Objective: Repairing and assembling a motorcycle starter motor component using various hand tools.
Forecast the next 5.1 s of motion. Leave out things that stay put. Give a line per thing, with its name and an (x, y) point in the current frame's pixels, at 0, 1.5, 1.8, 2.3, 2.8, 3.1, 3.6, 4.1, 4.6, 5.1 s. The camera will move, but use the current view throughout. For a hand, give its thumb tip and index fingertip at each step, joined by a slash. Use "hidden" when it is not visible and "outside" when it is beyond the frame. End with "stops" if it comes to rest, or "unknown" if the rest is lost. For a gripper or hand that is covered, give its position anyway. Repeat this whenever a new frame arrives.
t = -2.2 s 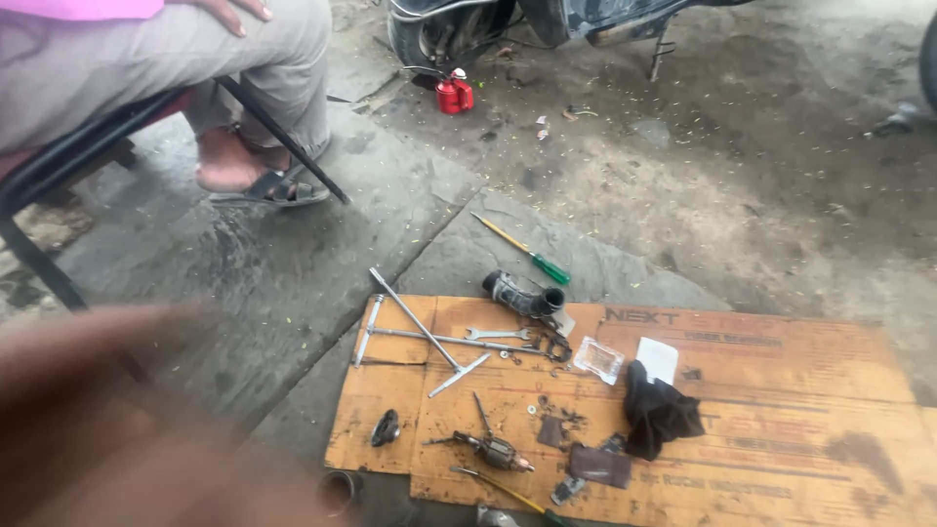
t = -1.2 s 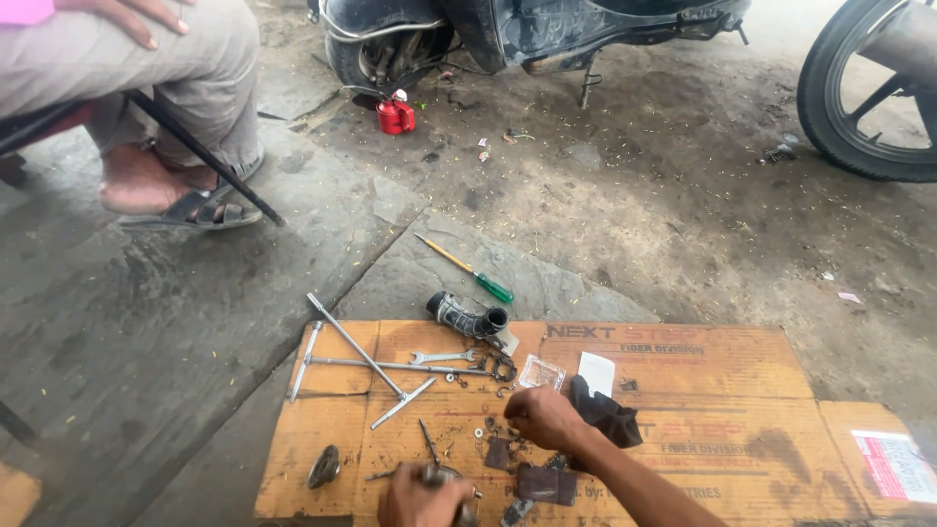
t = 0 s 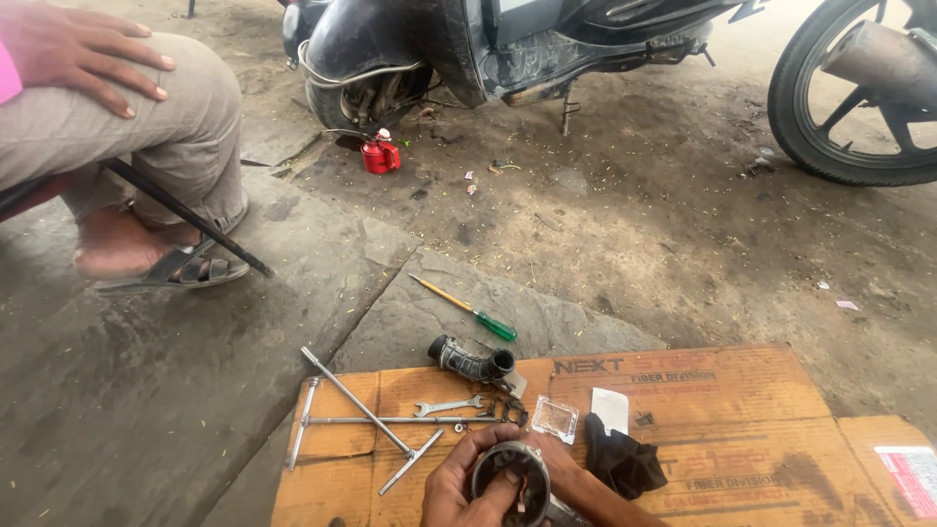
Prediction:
round metal starter motor end housing: (511, 485) (465, 474) (463, 474) (462, 479) (463, 476) (462, 472) (426, 457) (407, 468) (420, 475) (451, 463)
left hand: (521, 460)/(516, 431) (477, 450)/(464, 434) (470, 449)/(460, 435) (467, 455)/(460, 439) (469, 453)/(460, 437) (474, 449)/(463, 434) (435, 426)/(416, 412) (414, 434)/(396, 422) (422, 441)/(406, 429) (458, 447)/(444, 422)
right hand: (509, 460)/(512, 463) (489, 430)/(486, 433) (482, 426)/(482, 435) (478, 431)/(482, 440) (480, 426)/(479, 434) (493, 410)/(493, 413) (515, 438)/(507, 442) (469, 428)/(473, 427) (461, 429)/(470, 428) (481, 382)/(478, 368)

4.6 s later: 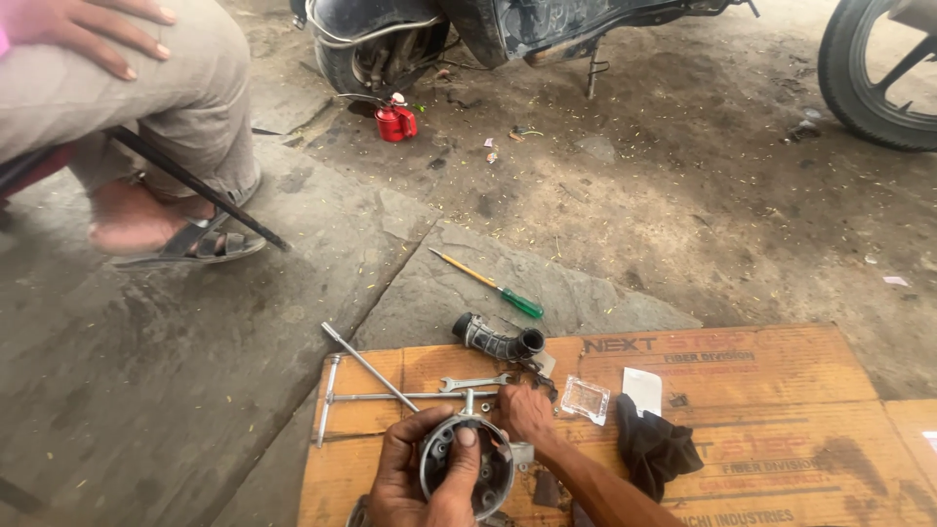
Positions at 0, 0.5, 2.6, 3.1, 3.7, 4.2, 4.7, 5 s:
round metal starter motor end housing: (467, 465) (498, 452) (557, 440) (561, 447) (577, 463) (592, 480) (595, 481) (602, 484)
left hand: (468, 431)/(451, 417) (504, 436)/(489, 410) (545, 427)/(546, 421) (570, 440)/(562, 426) (587, 444)/(571, 431) (604, 449)/(586, 428) (602, 451)/(595, 438) (616, 463)/(593, 437)
right hand: (495, 408)/(504, 406) (532, 371)/(528, 356) (651, 481)/(630, 437) (642, 470)/(634, 444) (652, 504)/(632, 448) outside/(635, 442) outside/(632, 456) (667, 470)/(640, 437)

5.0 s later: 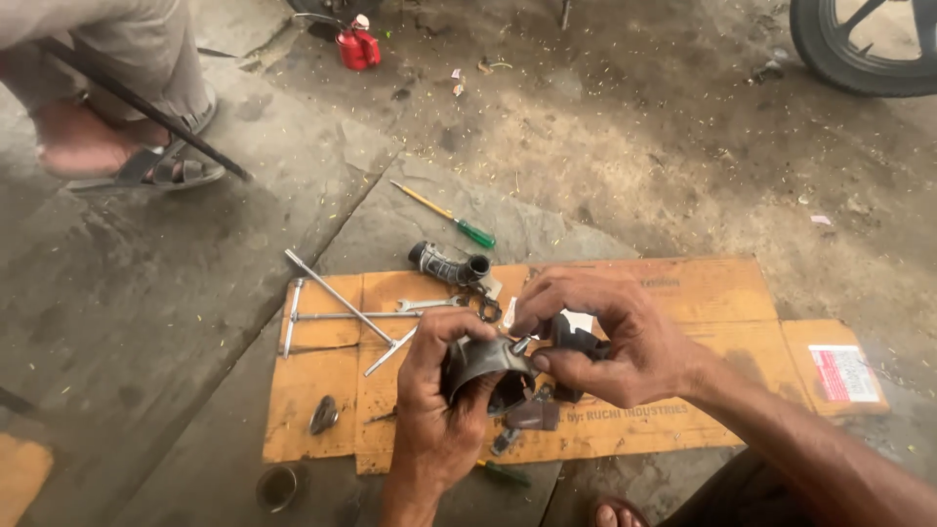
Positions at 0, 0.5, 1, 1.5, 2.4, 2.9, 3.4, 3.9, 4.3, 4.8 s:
round metal starter motor end housing: (489, 375) (485, 384) (488, 397) (479, 387) (353, 344) (341, 347) (350, 344) (403, 353) (445, 368) (445, 377)
left hand: (506, 359)/(484, 336) (509, 375)/(483, 341) (510, 396)/(484, 339) (504, 374)/(476, 334) (355, 311)/(328, 303) (346, 317)/(320, 309) (355, 318)/(330, 308) (409, 333)/(390, 315) (460, 350)/(441, 329) (466, 356)/(445, 334)
right hand: (546, 363)/(524, 335) (552, 352)/(525, 345) (531, 386)/(520, 371) (544, 373)/(518, 364) (467, 362)/(472, 365) (455, 324)/(456, 327) (445, 318)/(446, 321) (448, 299)/(444, 292) (494, 322)/(477, 317) (486, 360)/(467, 342)

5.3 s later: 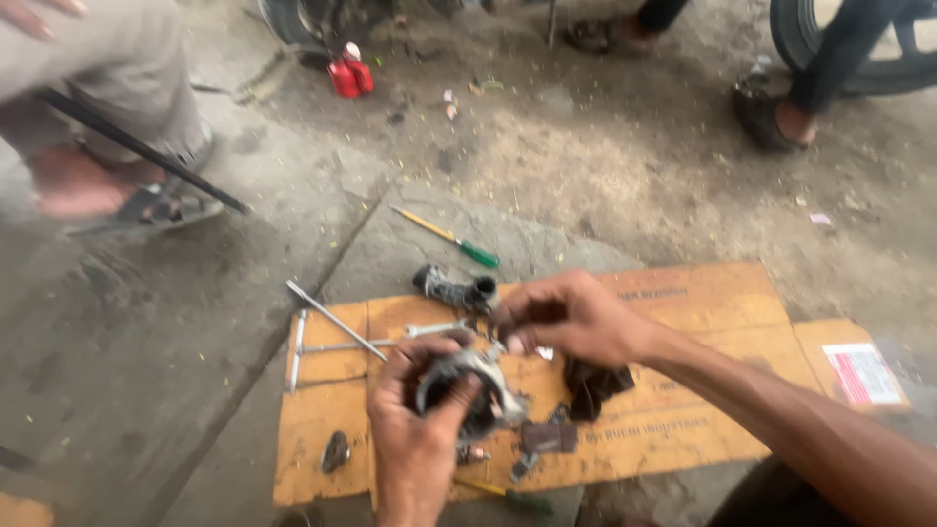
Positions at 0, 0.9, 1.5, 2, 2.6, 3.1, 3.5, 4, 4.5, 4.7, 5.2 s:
round metal starter motor end housing: (463, 397) (438, 395) (439, 387) (415, 395) (425, 400) (424, 390) (470, 403) (482, 415) (464, 394) (464, 394) (454, 385)
small silver nut: hidden hidden hidden hidden hidden (486, 317) (528, 353) (532, 376) (497, 344) (492, 342) (477, 333)
left hand: (479, 377)/(458, 357) (451, 371)/(425, 352) (450, 359)/(424, 344) (422, 370)/(393, 352) (432, 379)/(403, 362) (434, 365)/(409, 349) (488, 379)/(467, 358) (505, 393)/(486, 372) (484, 371)/(461, 354) (474, 369)/(451, 354) (464, 361)/(443, 347)
right hand: (513, 356)/(497, 337) (464, 343)/(459, 333) (488, 350)/(465, 334) (505, 387)/(499, 387) (451, 370)/(449, 357) (495, 315)/(481, 309) (539, 365)/(521, 347) (543, 381)/(526, 363) (555, 297)/(528, 377) (557, 289)/(502, 336) (561, 303)/(537, 376)

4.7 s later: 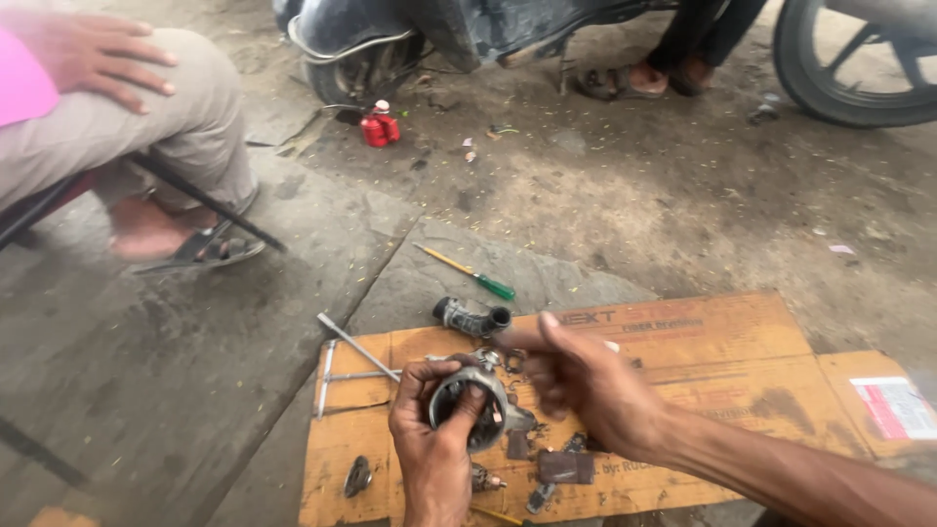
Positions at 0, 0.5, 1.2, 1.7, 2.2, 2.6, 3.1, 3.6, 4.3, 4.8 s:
round metal starter motor end housing: (468, 407) (460, 400) (450, 392) (476, 399) (483, 419) (488, 423) (488, 422) (485, 424) (487, 422) (483, 430)
small silver nut: (490, 357) (480, 351) (470, 347) hidden hidden hidden (519, 392) hidden hidden hidden
left hand: (478, 384)/(457, 370) (470, 377)/(451, 364) (463, 375)/(447, 363) (469, 390)/(472, 378) (500, 405)/(484, 383) (505, 407)/(489, 386) (506, 403)/(490, 384) (505, 405)/(492, 387) (507, 403)/(495, 387) (505, 411)/(491, 397)
right hand: (551, 310)/(504, 354) (556, 323)/(536, 391) (555, 345)/(550, 395) (513, 375)/(540, 388) (515, 375)/(539, 389) (512, 369)/(558, 410) (527, 373)/(532, 381) (513, 372)/(556, 409) (517, 403)/(530, 387) (511, 406)/(518, 395)

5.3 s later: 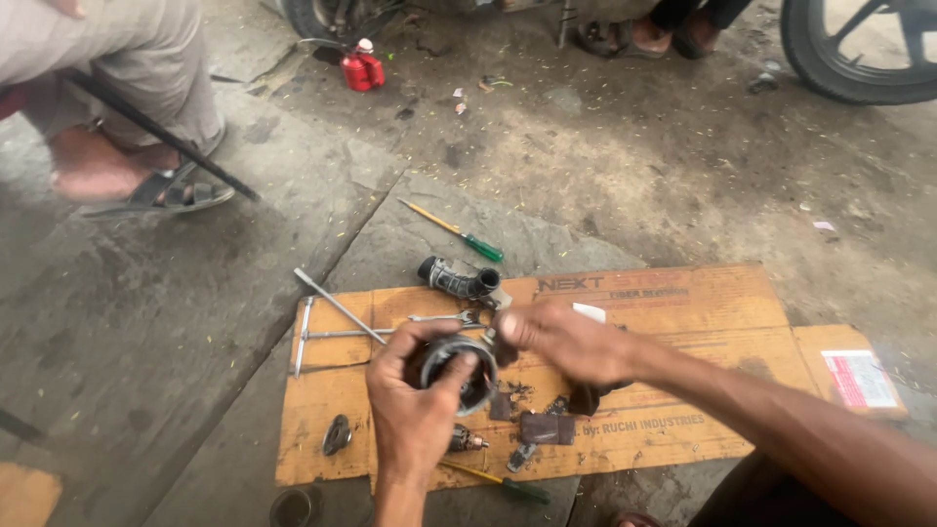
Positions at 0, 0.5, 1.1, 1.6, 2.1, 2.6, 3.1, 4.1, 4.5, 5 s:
round metal starter motor end housing: (455, 373) (424, 363) (274, 407) (303, 474) (398, 436) (419, 424) (428, 420) (371, 417) (403, 376) (494, 376)
black cloth rag: hidden (578, 371) (606, 382) (622, 359) (622, 359) (622, 359) (622, 359) (622, 359) (622, 359) hidden
black ring-shaped brush holder plate: (493, 322) (493, 322) (493, 322) (493, 322) (493, 322) (493, 322) (493, 322) (486, 312) (466, 299) (508, 384)
small silver nut: (490, 335) (426, 337) (319, 339) hidden hidden hidden (440, 379) hidden hidden hidden
left hand: (475, 360)/(460, 334) (436, 350)/(413, 317) (294, 381)/(258, 332) (319, 451)/(283, 382) (375, 394)/(383, 391) (390, 391)/(394, 384) (403, 395)/(400, 381) (334, 405)/(335, 387) (361, 377)/(353, 352) (458, 368)/(449, 339)
right hand: (509, 332)/(506, 361) (598, 395)/(569, 346) (623, 386)/(618, 364) (507, 376)/(503, 362) (529, 350)/(518, 346) (510, 396)/(522, 384) (506, 393)/(508, 390) (498, 326)/(492, 324) (478, 319)/(480, 309) (543, 414)/(520, 360)

